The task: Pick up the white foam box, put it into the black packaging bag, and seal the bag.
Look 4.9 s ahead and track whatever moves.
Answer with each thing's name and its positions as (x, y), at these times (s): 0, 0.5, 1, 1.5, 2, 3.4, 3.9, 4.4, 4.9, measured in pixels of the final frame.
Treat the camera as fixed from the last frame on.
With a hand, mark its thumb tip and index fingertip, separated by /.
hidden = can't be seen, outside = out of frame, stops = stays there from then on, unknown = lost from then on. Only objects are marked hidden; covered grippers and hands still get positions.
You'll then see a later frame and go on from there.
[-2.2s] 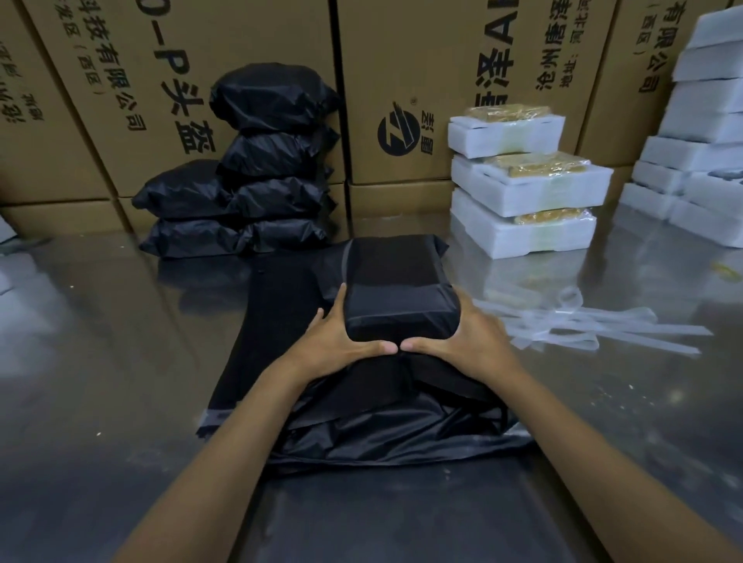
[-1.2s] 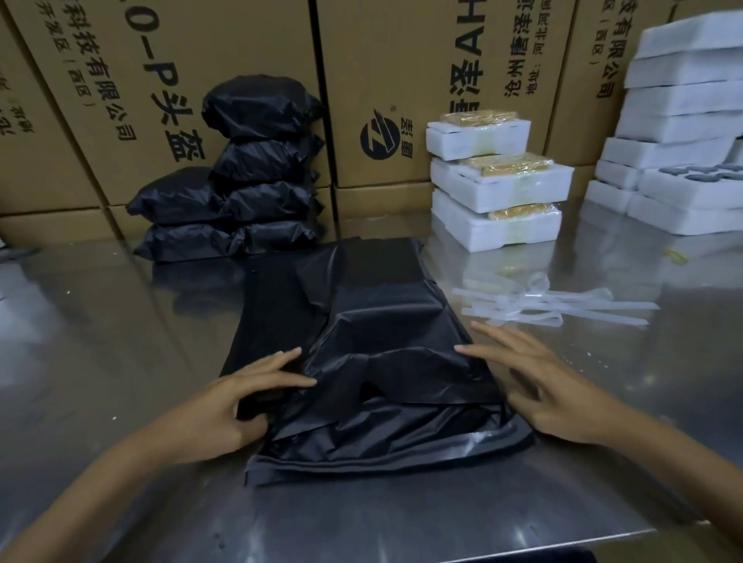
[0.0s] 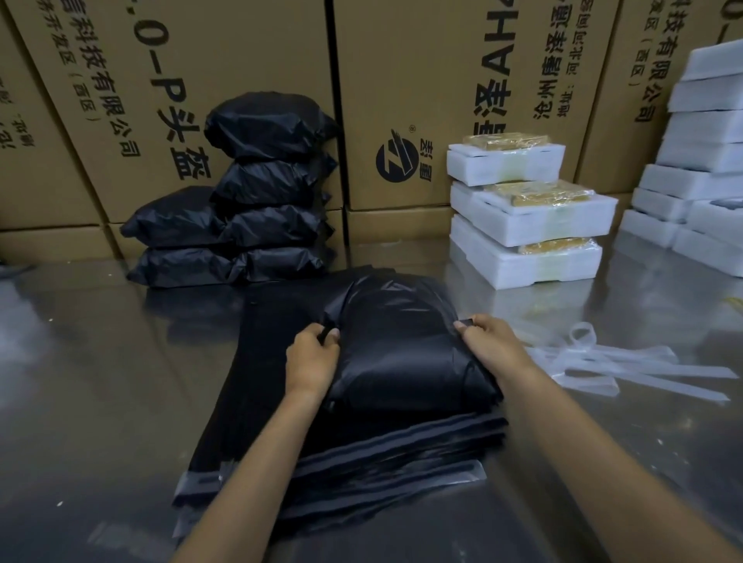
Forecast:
black packaging bag with a box inside: (404, 346) (414, 378) (386, 396) (393, 402) (396, 401) (417, 391) (422, 395) (413, 390) (410, 391)
translucent adhesive liner strip: hidden hidden hidden (293, 352) (296, 321) (592, 349) (559, 342) stops
left hand: (331, 329)/(332, 346) (328, 345)/(325, 372) (305, 370)/(311, 353) (287, 352)/(274, 336) (296, 344)/(273, 320) (306, 347)/(320, 340) (405, 327)/(398, 285) (397, 335)/(341, 293) (394, 341)/(350, 292)
right hand: (457, 322)/(454, 338) (469, 340)/(469, 361) (342, 273)/(332, 272) (293, 346)/(281, 346) (296, 322)/(295, 326) (607, 358)/(612, 340) (426, 289)/(422, 251) (413, 339)/(436, 298) (412, 335)/(433, 300)

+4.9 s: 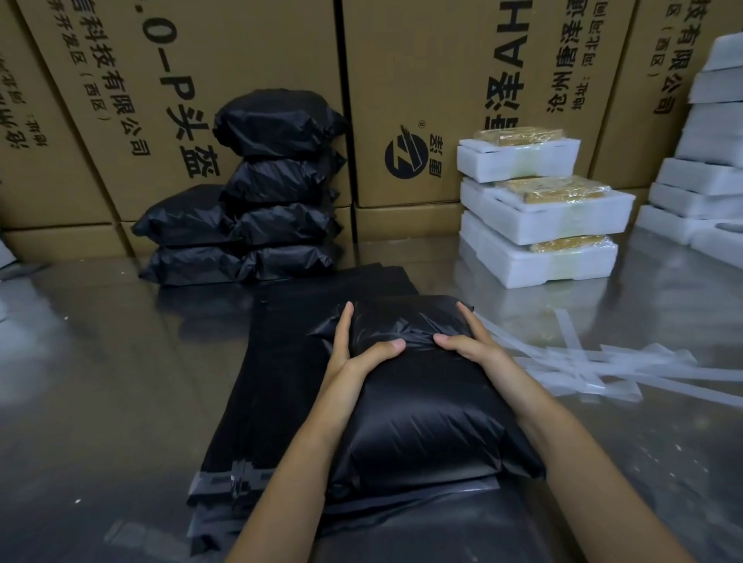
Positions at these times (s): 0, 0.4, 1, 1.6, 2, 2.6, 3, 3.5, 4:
black packaging bag with a box inside: (420, 392) (424, 395) (424, 395) (424, 393) (424, 393) (424, 391) (418, 382) (370, 300) (203, 254)
left hand: (405, 344)/(360, 293) (402, 347)/(359, 291) (397, 336)/(340, 305) (390, 331)/(353, 311) (398, 328)/(372, 288) (398, 333)/(382, 312) (392, 337)/(354, 283) (256, 279)/(269, 277) (174, 260)/(174, 273)
right hand: (423, 337)/(444, 300) (436, 343)/(440, 294) (432, 342)/(431, 312) (439, 337)/(450, 306) (420, 332)/(428, 289) (435, 352)/(426, 328) (440, 334)/(440, 287) (432, 323)/(416, 316) (330, 283)/(325, 299)

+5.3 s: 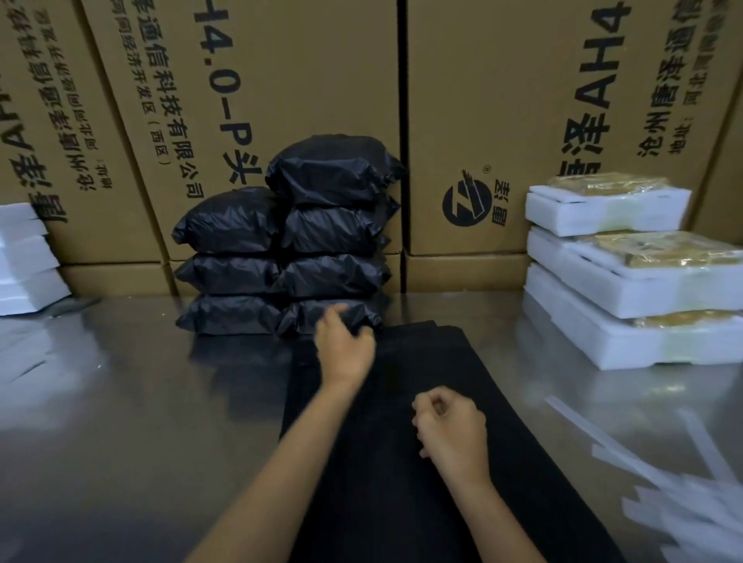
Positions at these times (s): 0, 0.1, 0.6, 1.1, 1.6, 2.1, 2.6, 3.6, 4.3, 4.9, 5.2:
white foam box with wooden rack taped on top: (639, 270) (639, 270) (639, 270) (639, 270) (639, 270) (639, 270) (649, 270) (631, 348) (516, 449) (525, 451) (537, 447)
left hand: (364, 327)/(350, 308) (418, 381)/(419, 363) (429, 456)/(440, 433) (439, 451)/(443, 426) (441, 451)/(444, 429) (439, 439)/(446, 424) (439, 437)/(449, 422) (438, 437)/(445, 422) (449, 484)/(447, 454) outside/(439, 541) outside
right hand: (422, 397)/(411, 414) (423, 399)/(412, 415) (449, 510)/(436, 463) (468, 510)/(454, 474) (463, 512)/(451, 471) (634, 290)/(612, 321) (627, 260)/(621, 296) (712, 368)/(696, 362) (654, 469)/(595, 451) (643, 473)/(607, 455) (664, 473)/(621, 449)

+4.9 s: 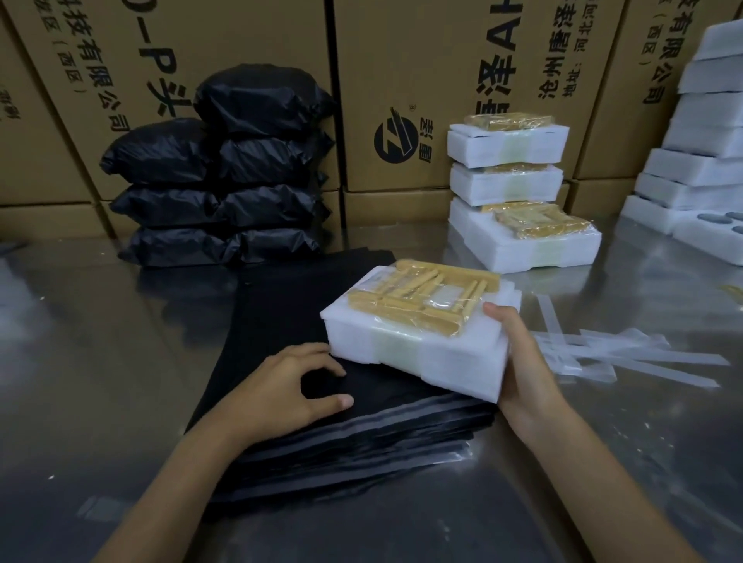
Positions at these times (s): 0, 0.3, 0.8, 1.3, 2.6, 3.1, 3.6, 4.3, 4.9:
black packaging bag: (313, 342) (313, 342) (314, 345) (326, 339) (305, 321) (318, 323) (317, 320) stops
white foam box with wooden rack taped on top: (423, 325) (425, 325) (437, 323) (452, 323) (398, 431) (444, 379) (444, 351) (440, 347) (435, 353)
left hand: (353, 402)/(351, 376) (346, 396)/(332, 391) (312, 373)/(331, 394) (278, 370)/(324, 347) (320, 357)/(319, 303) (301, 350)/(324, 282) (317, 357)/(335, 282) (346, 357)/(315, 312) (305, 331)/(310, 323)
right hand: (478, 309)/(467, 310) (490, 306)/(474, 303) (503, 304)/(487, 302) (520, 305)/(499, 298) (499, 343)/(496, 361) (511, 324)/(487, 332) (522, 315)/(496, 310) (516, 319)/(490, 316) (501, 318)/(488, 322)

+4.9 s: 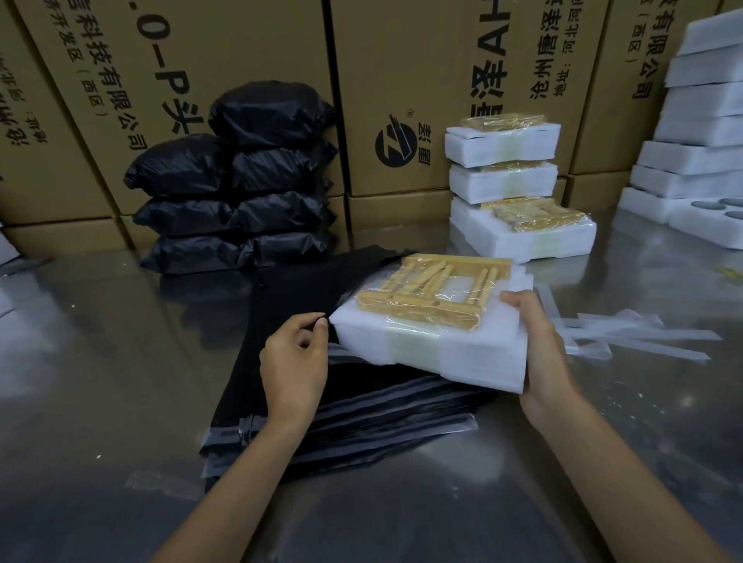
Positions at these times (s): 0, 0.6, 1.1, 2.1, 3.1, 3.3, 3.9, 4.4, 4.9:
black packaging bag: (331, 308) (332, 302) (328, 304) (331, 302) (316, 306) (319, 305) (385, 295) (398, 300) (410, 289)
white foam box with wooden rack taped on top: (434, 319) (433, 318) (437, 319) (434, 321) (450, 320) (454, 323) (470, 344) (470, 339) (447, 335)
left hand: (319, 320)/(323, 313) (345, 323)/(317, 302) (355, 351)/(336, 318) (360, 336)/(325, 333) (409, 258)/(397, 229) (407, 250)/(419, 243) (485, 288)/(502, 274) (447, 306)/(470, 267) (366, 331)/(356, 306)
right hand: (496, 298)/(487, 306) (496, 302)/(481, 307) (498, 303)/(483, 307) (469, 307)/(459, 311) (449, 316)/(458, 297) (456, 315)/(461, 299) (453, 325)/(440, 324) (462, 308)/(437, 309) (467, 305)/(447, 309)

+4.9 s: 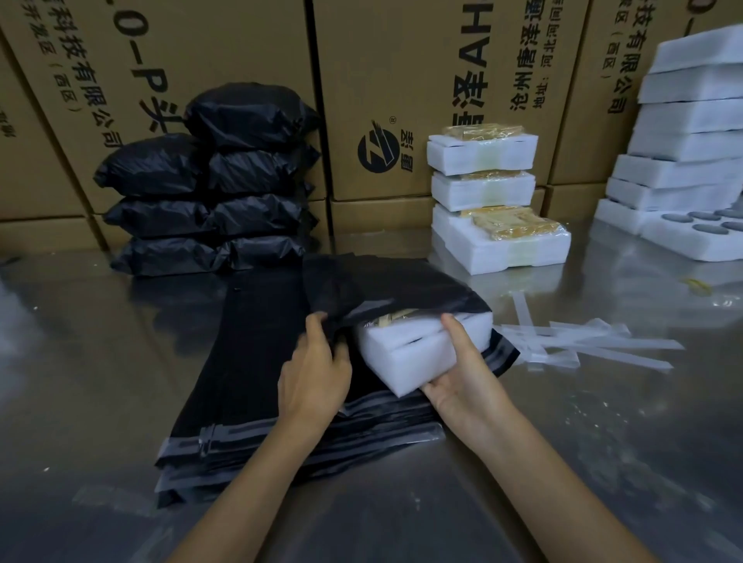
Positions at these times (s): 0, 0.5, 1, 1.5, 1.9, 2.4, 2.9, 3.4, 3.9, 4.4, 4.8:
black packaging bag: (383, 296) (389, 293) (397, 300) (386, 300) (362, 317) (341, 376) (366, 420) (379, 382) (375, 382) (373, 379) (377, 384)
left hand: (337, 338)/(328, 312) (337, 333)/(345, 318) (318, 340)/(332, 297) (292, 321)/(313, 273) (249, 346)/(275, 287) (206, 452)/(238, 386) (287, 458)/(268, 451) (368, 260)/(360, 262) (346, 269)/(331, 261) (346, 285)/(320, 283) (369, 389)/(342, 314)
right hand: (437, 312)/(419, 316) (424, 311)/(413, 326) (402, 302)/(397, 291) (409, 308)/(400, 306) (404, 320)/(397, 311) (395, 389)/(381, 376) (501, 408)/(485, 448) (374, 265)/(386, 255) (338, 318)/(373, 282) (358, 371)/(435, 272) (373, 380)/(419, 330)

